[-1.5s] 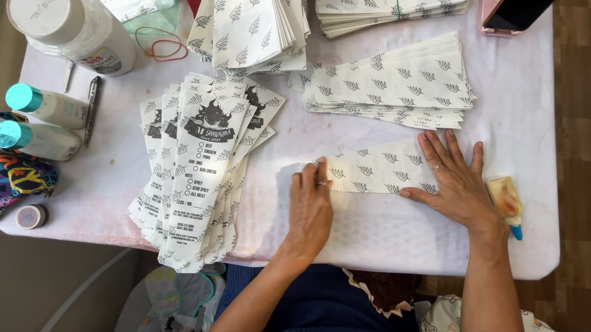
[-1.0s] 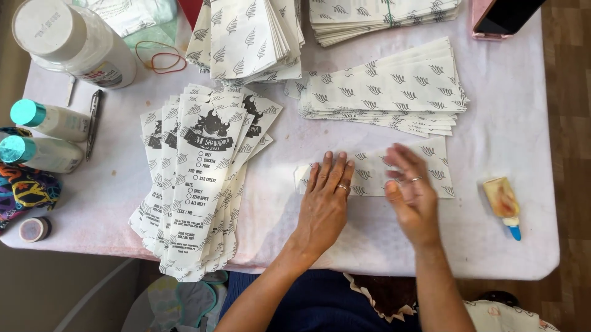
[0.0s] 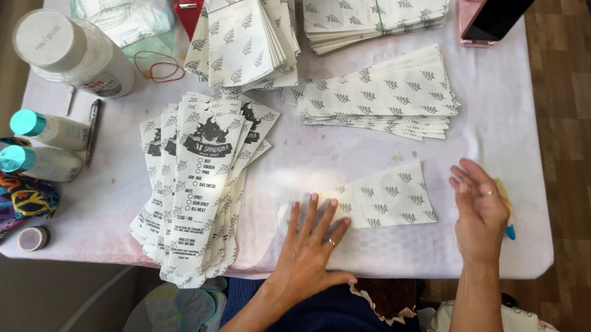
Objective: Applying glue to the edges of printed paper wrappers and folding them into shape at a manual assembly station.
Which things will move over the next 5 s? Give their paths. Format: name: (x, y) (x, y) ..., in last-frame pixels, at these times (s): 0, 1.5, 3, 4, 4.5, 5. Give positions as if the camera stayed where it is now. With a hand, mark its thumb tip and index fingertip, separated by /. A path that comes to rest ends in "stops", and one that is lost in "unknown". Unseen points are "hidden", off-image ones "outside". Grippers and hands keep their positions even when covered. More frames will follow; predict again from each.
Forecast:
small glue bottle with blue tip: (505, 205) (468, 203) (334, 194) (492, 198) stops
printed paper wrapper: (362, 202) (376, 90) stops
printed paper wrapper: (199, 181) (377, 174) (377, 173) (365, 175) (367, 174) (372, 173)
left hand: (362, 284)/(349, 217) (327, 184)/(326, 194) (326, 170)/(322, 172) (322, 194)/(326, 195) (339, 204)/(340, 196) (349, 184)/(351, 161)
right hand: (462, 184)/(461, 179) (460, 209)/(473, 192) (330, 199)/(339, 191) (411, 198)/(409, 194) (396, 192)/(397, 192) (377, 173)/(379, 152)

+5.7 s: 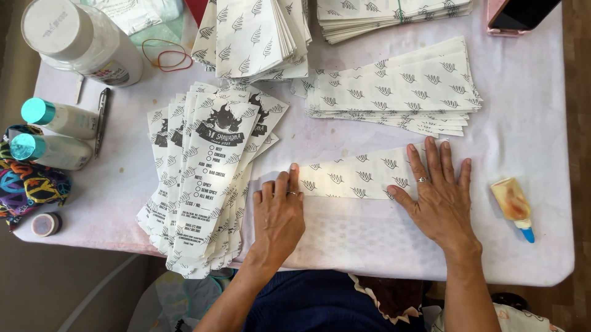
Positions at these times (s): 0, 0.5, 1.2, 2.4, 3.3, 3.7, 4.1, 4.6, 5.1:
small glue bottle with blue tip: (513, 205) (513, 205) (513, 205) (412, 200) (415, 199) (359, 187) (512, 218) (526, 199) (516, 203)
printed paper wrapper: (371, 174) (376, 177) (392, 155) (396, 83) stops
printed paper wrapper: (208, 170) (208, 170) (211, 165) (388, 173) (391, 171) (397, 166) (389, 175) (386, 176) (382, 176)
left hand: (296, 196)/(292, 169) (369, 233)/(357, 188) (188, 193)/(164, 177) (345, 174)/(339, 174) (336, 159)/(336, 165) (341, 162)/(337, 163) (339, 186)/(340, 181) (340, 190)/(336, 196) (340, 190)/(335, 198)
right hand: (390, 189)/(411, 147) (459, 184)/(456, 143) (427, 177)/(402, 158) (399, 201)/(416, 194) (408, 202)/(421, 197) (356, 190)/(372, 185) (508, 211)/(531, 217) (534, 190)/(553, 187) (425, 201)/(424, 199)

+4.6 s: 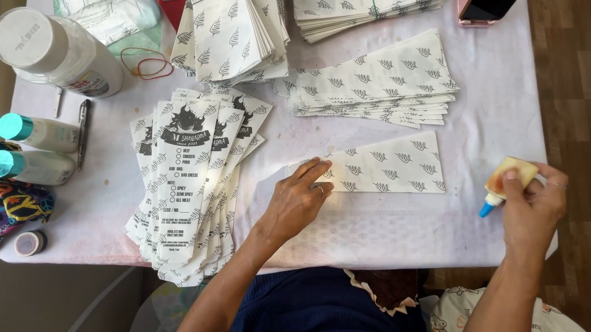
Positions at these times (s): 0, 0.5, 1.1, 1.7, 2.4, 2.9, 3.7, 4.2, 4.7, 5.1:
small glue bottle with blue tip: (507, 182) (497, 184) (497, 184) (497, 184) (497, 184) (497, 184) (497, 184) (496, 182) (469, 196) (456, 193)
printed paper wrapper: (371, 168) (367, 168) (369, 170) (370, 171) (370, 169) (366, 173) (369, 94) stops
printed paper wrapper: (183, 178) (183, 178) (183, 178) (183, 178) (183, 178) (183, 178) (269, 170) (369, 173) (373, 168) (374, 168)
left hand: (328, 185)/(325, 191) (328, 185)/(324, 194) (330, 199)/(331, 190) (360, 174)/(359, 170) (355, 206)/(351, 168) (372, 255)/(367, 192) (238, 196)/(217, 173) (293, 184)/(297, 172) (326, 179)/(322, 185) (322, 170)/(319, 174)
right hand: (514, 172)/(531, 168) (411, 190)/(410, 188) (402, 172)/(395, 168) (396, 193)/(397, 146) (340, 217)/(359, 156) (392, 225)/(425, 177) (417, 115)/(392, 107) (500, 193)/(532, 175) (467, 203)/(482, 186) (446, 193)/(459, 186)

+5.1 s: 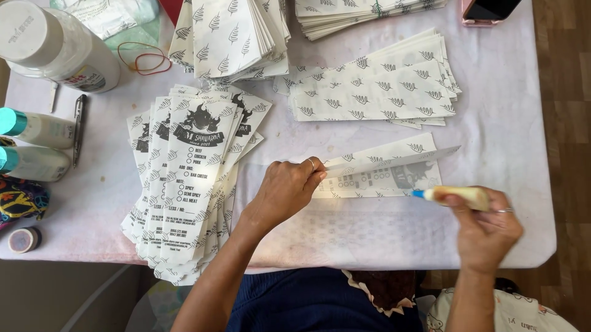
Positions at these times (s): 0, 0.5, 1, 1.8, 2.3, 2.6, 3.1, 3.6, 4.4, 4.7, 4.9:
small glue bottle with blue tip: (456, 196) (469, 196) (330, 193) (490, 196) stops
printed paper wrapper: (374, 170) (376, 171) (377, 165) (368, 176) (368, 174) (368, 173) (368, 174) (370, 172) (362, 176) (360, 180) (357, 229)
left hand: (321, 171)/(318, 175) (319, 170)/(316, 174) (319, 162)/(319, 164) (325, 197)/(320, 200) (326, 200)/(323, 198) (338, 195)/(329, 193) (333, 192)/(333, 164) (333, 192)/(336, 161) (313, 203)/(324, 173) (368, 259)/(345, 189) (346, 265)/(344, 230)
right hand: (445, 196)/(459, 189) (467, 193)/(481, 193) (323, 195)/(335, 189) (427, 198)/(424, 193) (422, 195)/(418, 191) (385, 183)/(383, 181) (433, 197)/(425, 161) (433, 156)/(431, 136) (375, 189)/(402, 143) (391, 170)/(421, 133) (412, 125)/(422, 112)

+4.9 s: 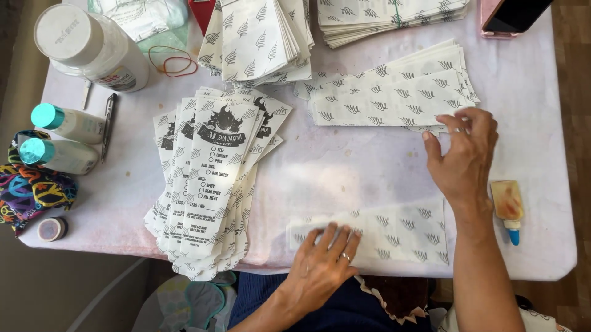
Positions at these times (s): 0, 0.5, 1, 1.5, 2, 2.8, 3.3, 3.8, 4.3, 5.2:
small glue bottle with blue tip: (508, 206) (508, 206) (510, 204) (435, 198) (519, 205) (353, 188) (518, 206) stops
printed paper wrapper: (371, 232) (382, 173) (395, 86) stops
printed paper wrapper: (212, 173) (210, 172) (385, 173) (385, 171) (395, 171) (398, 164) (388, 175) stops
left hand: (358, 268)/(358, 233) (191, 191)/(174, 177) (344, 200)/(345, 179) (340, 174)/(336, 176) (338, 170)/(333, 170) (336, 158)/(335, 161) (340, 190)/(340, 190) (342, 193)/(341, 194) (348, 199)/(345, 194) (354, 189)/(355, 159)
right hand: (428, 132)/(439, 120) (416, 197)/(393, 178) (503, 203)/(520, 200) (431, 202)/(445, 190) (521, 201)/(543, 204) (340, 190)/(351, 183) (524, 199)/(542, 194) (440, 197)/(439, 196) (401, 193)/(399, 190) (403, 175)/(419, 142)

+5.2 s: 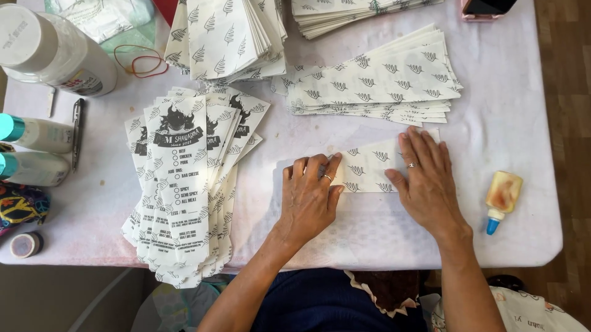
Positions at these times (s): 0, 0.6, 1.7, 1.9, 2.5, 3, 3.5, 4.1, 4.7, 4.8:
small glue bottle with blue tip: (502, 196) (502, 196) (502, 196) (499, 197) (404, 193) (504, 199) (405, 192) (443, 190) (504, 205) (504, 205)
printed paper wrapper: (369, 168) (370, 171) (377, 91) stops
printed paper wrapper: (176, 175) (176, 175) (369, 172) (370, 170) (376, 167) (378, 167) (377, 159) (372, 170) stops
left hand: (339, 186)/(338, 156) (370, 213)/(367, 173) (196, 187)/(196, 163) (326, 189)/(328, 172) (331, 170)/(326, 173) (329, 168)/(325, 171) (327, 160)/(323, 168) (341, 173)/(339, 167) (351, 218)/(358, 187) (347, 221)/(352, 185)
right hand: (388, 170)/(402, 135) (379, 181)/(406, 136) (450, 202)/(427, 161) (491, 192)/(529, 175) (398, 196)/(412, 183) (505, 194)/(528, 196) (402, 191)/(413, 185) (445, 188)/(465, 180) (354, 237)/(370, 188) (382, 229)/(402, 182)

